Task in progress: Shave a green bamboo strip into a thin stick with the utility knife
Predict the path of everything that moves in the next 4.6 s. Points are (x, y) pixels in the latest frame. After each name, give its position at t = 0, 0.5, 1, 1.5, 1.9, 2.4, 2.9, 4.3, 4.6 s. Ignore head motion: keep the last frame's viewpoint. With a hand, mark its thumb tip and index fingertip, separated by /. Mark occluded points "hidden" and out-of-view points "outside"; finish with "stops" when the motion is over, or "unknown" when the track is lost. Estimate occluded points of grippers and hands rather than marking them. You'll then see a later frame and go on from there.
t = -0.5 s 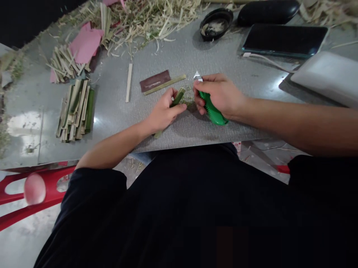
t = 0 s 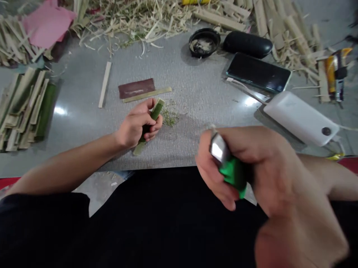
green utility knife: (230, 168) (205, 145) (191, 132) (185, 138) (183, 142) stops
green bamboo strip: (149, 127) (147, 124) (149, 128) (149, 134) stops
left hand: (155, 126)/(153, 114) (152, 121)/(150, 116) (158, 121)/(161, 115) (157, 130)/(164, 124) (184, 139)/(159, 125) (181, 129)/(161, 127) (178, 139)/(159, 122) (174, 139)/(158, 126) (175, 131)/(156, 125)

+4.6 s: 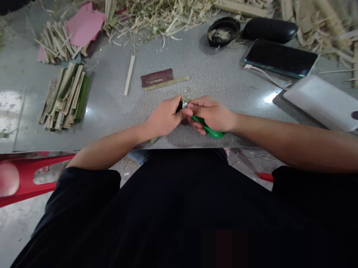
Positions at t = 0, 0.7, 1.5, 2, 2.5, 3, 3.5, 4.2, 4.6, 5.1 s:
left hand: (196, 112)/(175, 112) (194, 117)/(178, 112) (193, 118)/(177, 112) (197, 114)/(177, 112) (195, 105)/(180, 103) (201, 121)/(183, 107) (195, 116)/(181, 111) (196, 114)/(179, 111) (198, 116)/(179, 111) (199, 108)/(180, 111)
right hand: (173, 105)/(192, 118) (173, 107)/(193, 121) (174, 110)/(194, 122) (173, 107)/(192, 122) (182, 89)/(194, 112) (181, 110)/(193, 120) (175, 110)/(193, 120) (173, 106)/(194, 121) (174, 106)/(191, 122) (174, 100)/(191, 120)

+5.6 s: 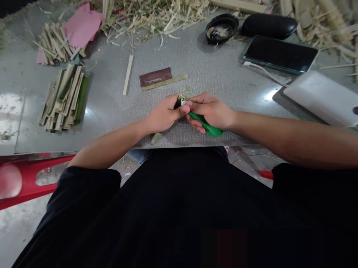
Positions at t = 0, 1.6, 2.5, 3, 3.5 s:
left hand: (195, 108)/(178, 111) (184, 106)/(171, 99) (196, 110)/(176, 106) (192, 103)/(178, 107) (195, 111)/(177, 107)
right hand: (173, 100)/(190, 119) (176, 100)/(189, 115) (177, 112)/(193, 121) (171, 104)/(190, 119) (176, 112)/(193, 121)

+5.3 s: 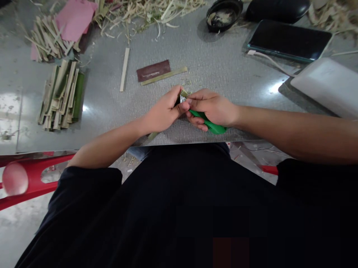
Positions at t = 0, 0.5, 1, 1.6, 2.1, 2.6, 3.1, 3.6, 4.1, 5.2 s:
green utility knife: (203, 117) (203, 119) (203, 118) (203, 117) (201, 119) (203, 116) (203, 117) (202, 116) (205, 102) (203, 117)
left hand: (188, 103)/(176, 104) (192, 102)/(179, 103) (184, 102)/(177, 103) (193, 106)/(176, 102) (189, 105)/(176, 102) (188, 101)/(174, 100) (186, 104)/(176, 103) (186, 101)/(176, 104) (198, 104)/(178, 99) (193, 103)/(178, 100)
right hand: (171, 99)/(189, 114) (171, 100)/(190, 116) (172, 97)/(190, 113) (168, 97)/(190, 115) (169, 93)/(189, 113) (171, 90)/(189, 109) (170, 101)/(190, 114) (172, 93)/(190, 111) (185, 72)/(192, 95) (170, 91)/(192, 111)

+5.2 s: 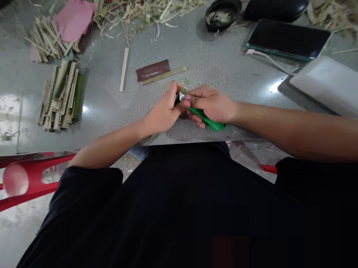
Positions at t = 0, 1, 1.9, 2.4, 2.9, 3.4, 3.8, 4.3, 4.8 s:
left hand: (192, 102)/(178, 100) (198, 107)/(176, 101) (190, 105)/(176, 102) (185, 114)/(174, 102) (189, 114)/(174, 103) (187, 111)/(177, 104) (185, 115)/(175, 105) (186, 113)/(175, 105) (190, 110)/(176, 106)
right hand: (169, 91)/(191, 111) (170, 94)/(191, 113) (170, 95)/(191, 112) (169, 96)/(191, 114) (170, 99)/(191, 116) (170, 93)/(190, 114) (169, 93)/(192, 114) (171, 92)/(191, 114) (170, 99)/(191, 117)

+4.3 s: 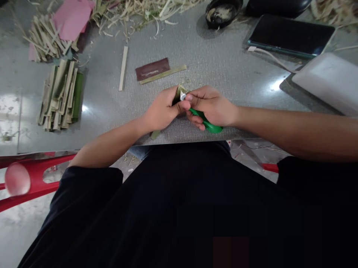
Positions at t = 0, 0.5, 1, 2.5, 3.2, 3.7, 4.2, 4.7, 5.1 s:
left hand: (186, 112)/(175, 104) (190, 109)/(176, 105) (192, 112)/(175, 105) (196, 113)/(173, 105) (189, 119)/(171, 106) (190, 121)/(172, 105) (193, 125)/(173, 104) (196, 129)/(173, 107) (197, 122)/(176, 112)
right hand: (171, 91)/(191, 113) (170, 98)/(191, 116) (168, 96)/(190, 116) (169, 98)/(192, 116) (170, 98)/(190, 119) (168, 97)/(188, 119) (167, 101)/(188, 121) (167, 101)/(186, 122) (168, 96)/(186, 119)

